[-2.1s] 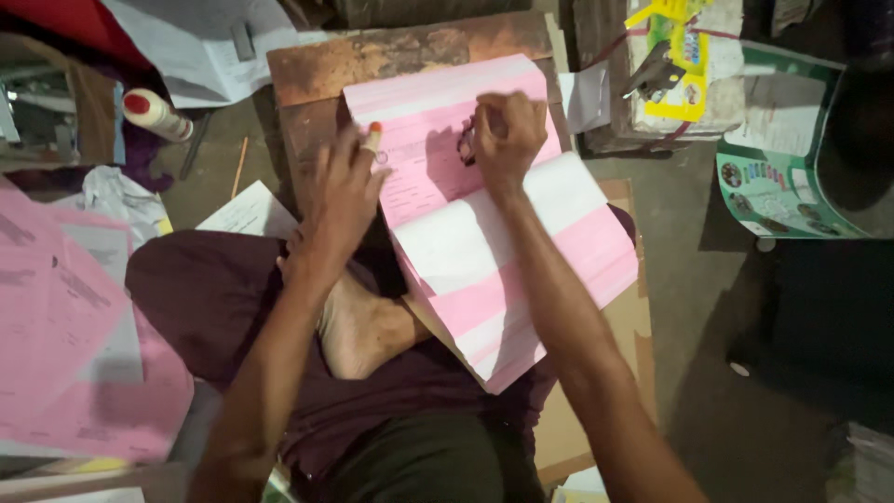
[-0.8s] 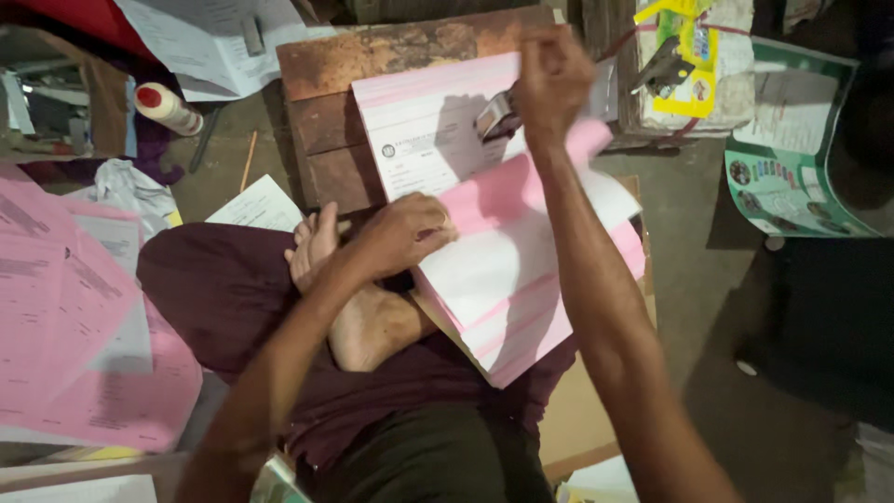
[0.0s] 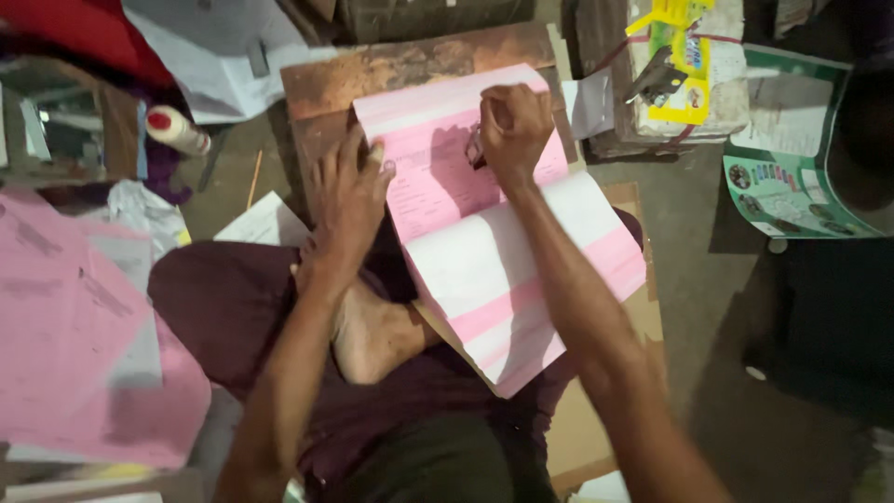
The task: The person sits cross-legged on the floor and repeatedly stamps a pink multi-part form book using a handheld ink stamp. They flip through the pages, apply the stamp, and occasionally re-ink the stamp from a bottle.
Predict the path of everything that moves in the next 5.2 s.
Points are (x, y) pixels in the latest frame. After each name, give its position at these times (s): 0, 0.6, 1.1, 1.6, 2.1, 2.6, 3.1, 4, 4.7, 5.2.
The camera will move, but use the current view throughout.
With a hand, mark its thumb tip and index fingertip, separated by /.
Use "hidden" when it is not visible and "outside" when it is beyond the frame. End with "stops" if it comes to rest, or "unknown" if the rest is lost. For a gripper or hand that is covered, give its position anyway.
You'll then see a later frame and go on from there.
metal hand stamp with brown knob: (479, 145) (483, 143) (481, 147) (475, 156) (476, 151) (517, 140) (477, 152) (477, 138) (478, 136) (477, 131)
pink and white form book: (499, 224) (495, 230) (494, 228) (493, 228) (495, 226) (490, 228) (498, 220) (487, 219) (490, 217) (486, 210)
left hand: (393, 178)/(378, 154) (398, 184)/(386, 162) (391, 173)/(378, 155) (385, 182)/(372, 160) (397, 186)/(397, 172) (403, 201)/(393, 203) (402, 208)/(404, 197) (382, 170)/(369, 144) (394, 176)/(383, 156) (387, 163)/(377, 150)
right hand: (487, 104)/(489, 102) (505, 76)/(506, 75) (498, 83)/(500, 87) (482, 104)/(484, 106) (488, 108)/(488, 105) (552, 96)/(548, 91) (491, 112)/(488, 104) (500, 77)/(497, 75) (502, 69)/(498, 69) (504, 63)/(504, 61)

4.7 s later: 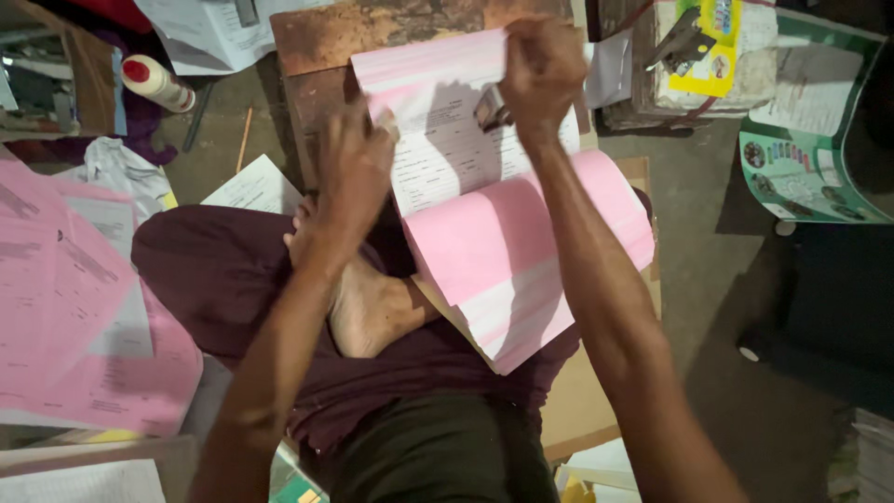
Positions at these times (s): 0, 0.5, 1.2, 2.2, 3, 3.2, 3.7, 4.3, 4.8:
metal hand stamp with brown knob: (493, 106) (494, 100) (508, 100) (495, 103) (491, 109) (508, 100) (508, 96) (559, 87) (496, 114)
left hand: (402, 145)/(392, 123) (396, 131)/(386, 116) (453, 209)/(446, 203) (446, 212)/(438, 211) (395, 141)/(384, 122) (447, 210)/(438, 206) (452, 214)/(443, 212) (432, 195)/(433, 174) (463, 239)/(459, 233)
right hand: (524, 32)/(520, 32) (527, 25)/(527, 23) (534, 20)/(534, 18) (523, 27)/(522, 29) (517, 38)/(517, 36) (535, 18)/(536, 19) (533, 14)/(538, 16) (609, 25)/(604, 23) (521, 61)/(518, 53)

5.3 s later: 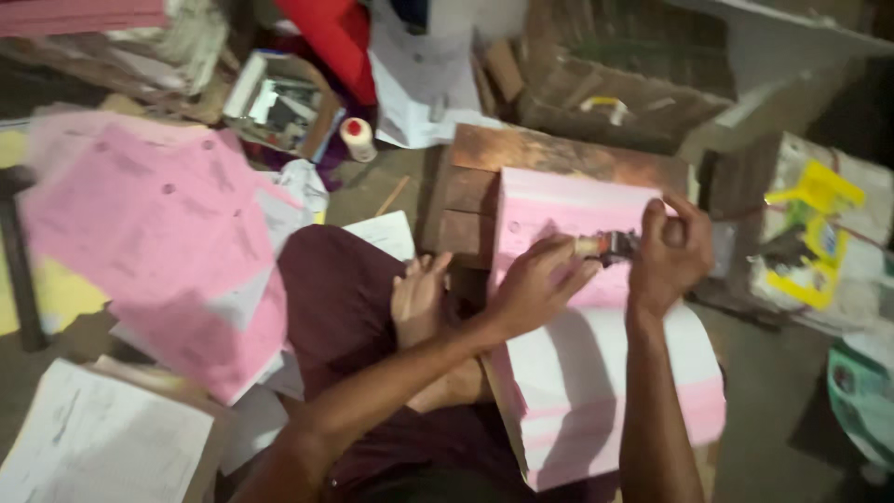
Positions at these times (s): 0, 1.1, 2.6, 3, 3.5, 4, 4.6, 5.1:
metal hand stamp with brown knob: (619, 246) (557, 209) (731, 220) stops
white ink bottle with red tip: (358, 138) (358, 138) (535, 173) (558, 211) (561, 220) (563, 216) stops
small red ink pad: hidden hidden (617, 303) (626, 251) (610, 246) (614, 245) (609, 247) (597, 253)
left hand: (590, 272)/(595, 248) (413, 267)/(397, 236) (563, 207)/(586, 143) (605, 228)/(660, 201) (609, 217)/(649, 199) (601, 216)/(644, 194) (594, 224)/(628, 202) (573, 221)/(617, 193)
right hand: (660, 206)/(662, 201) (577, 221)/(583, 215) (653, 322)/(627, 307) (658, 271)/(635, 269) (644, 263)/(630, 265) (648, 257)/(636, 276) (642, 264)/(621, 260) (630, 267)/(610, 262)

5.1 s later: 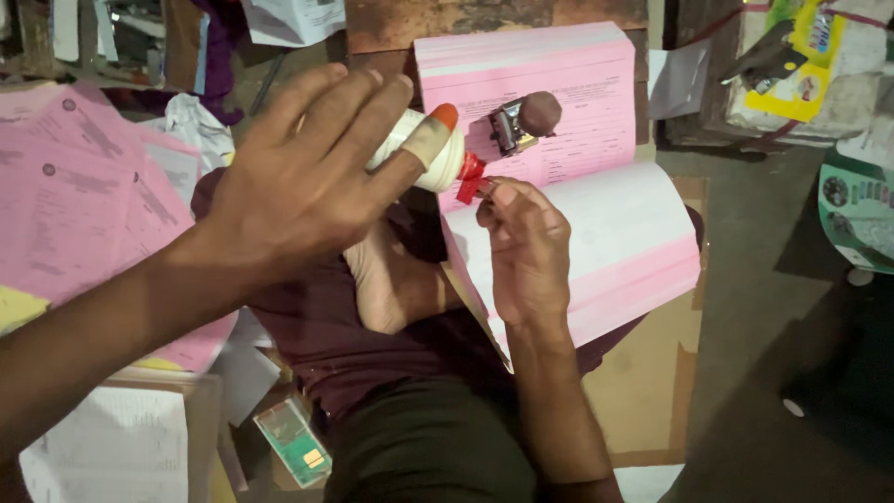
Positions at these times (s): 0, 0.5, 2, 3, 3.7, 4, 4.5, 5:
metal hand stamp with brown knob: (522, 120) (522, 120) (522, 120) (522, 120) (516, 146) (525, 109) (545, 113) (550, 122)
white ink bottle with red tip: (422, 149) (333, 53) (266, 61) stops
small red ink pad: (472, 183) (445, 207) hidden hidden (624, 186) (577, 132) (550, 118) (547, 117)
small green plastic box: (293, 442) (293, 442) (293, 442) outside (203, 421) stops
left hand: (392, 161)/(427, 115) (317, 123)/(273, 49) (247, 350)/(218, 330) outside (564, 118)/(557, 81) (538, 95)/(551, 74) (546, 88)/(562, 67) (551, 79)/(563, 58)
right hand: (509, 192)/(492, 189) (478, 219)/(462, 211) (365, 229)/(353, 238) (558, 169)/(532, 175) (646, 187)/(639, 186) (589, 135)/(592, 130) (574, 119)/(576, 125) (550, 114)/(556, 110)

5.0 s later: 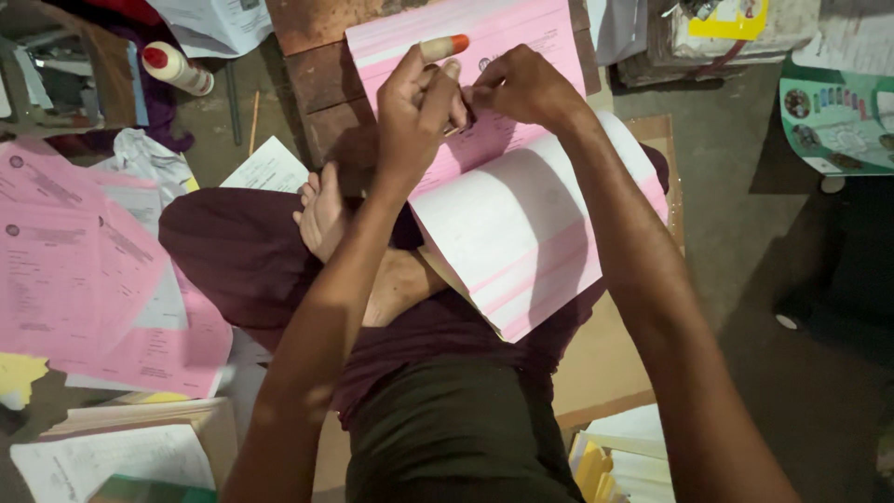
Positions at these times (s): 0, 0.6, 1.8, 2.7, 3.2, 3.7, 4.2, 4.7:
metal hand stamp with brown knob: (454, 109) (515, 106) (515, 74) (518, 81) (507, 83) (538, 65) (502, 78) (509, 88)
pink and white form book: (503, 154) (494, 157) (526, 158) (509, 157) (505, 147) (505, 148) (500, 155) (512, 159)
left hand: (456, 61)/(465, 37) (418, 123)/(420, 107) (519, 225)/(527, 208) (486, 217)/(485, 210) (480, 194)/(483, 183) (464, 206)/(464, 194) (401, 115)/(389, 88) (414, 138)/(413, 102)
right hand: (470, 94)/(477, 89) (527, 91)/(525, 79) (532, 19)/outside (542, 20)/outside (521, 37)/(519, 20) (572, 16)/outside (522, 15)/(518, 4) (523, 44)/(519, 32)

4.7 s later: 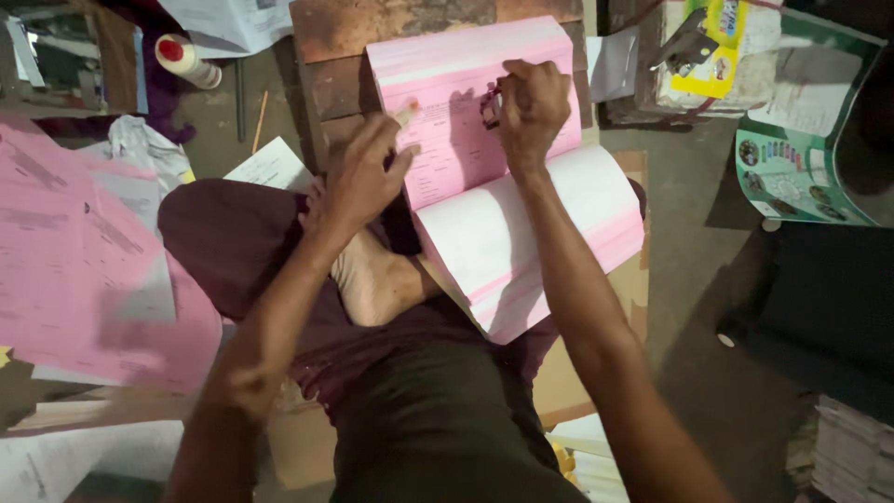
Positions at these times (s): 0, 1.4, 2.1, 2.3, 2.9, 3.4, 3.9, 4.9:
metal hand stamp with brown knob: (494, 106) (514, 75) (489, 108) (513, 67) (494, 92) (483, 94) (486, 99) (486, 105)
left hand: (410, 150)/(410, 116) (442, 169)/(432, 164) (402, 142)/(389, 115) (438, 159)/(429, 158) (446, 197)/(445, 189) (439, 190)/(434, 181) (439, 179)/(425, 166) (430, 157)/(418, 139)
right hand: (516, 69)/(513, 57) outside (502, 59)/(503, 60) (552, 2)/(548, 7) (517, 31)/(517, 30) (498, 40)/(505, 39) (507, 45)/(508, 43) (504, 58)/(504, 56)

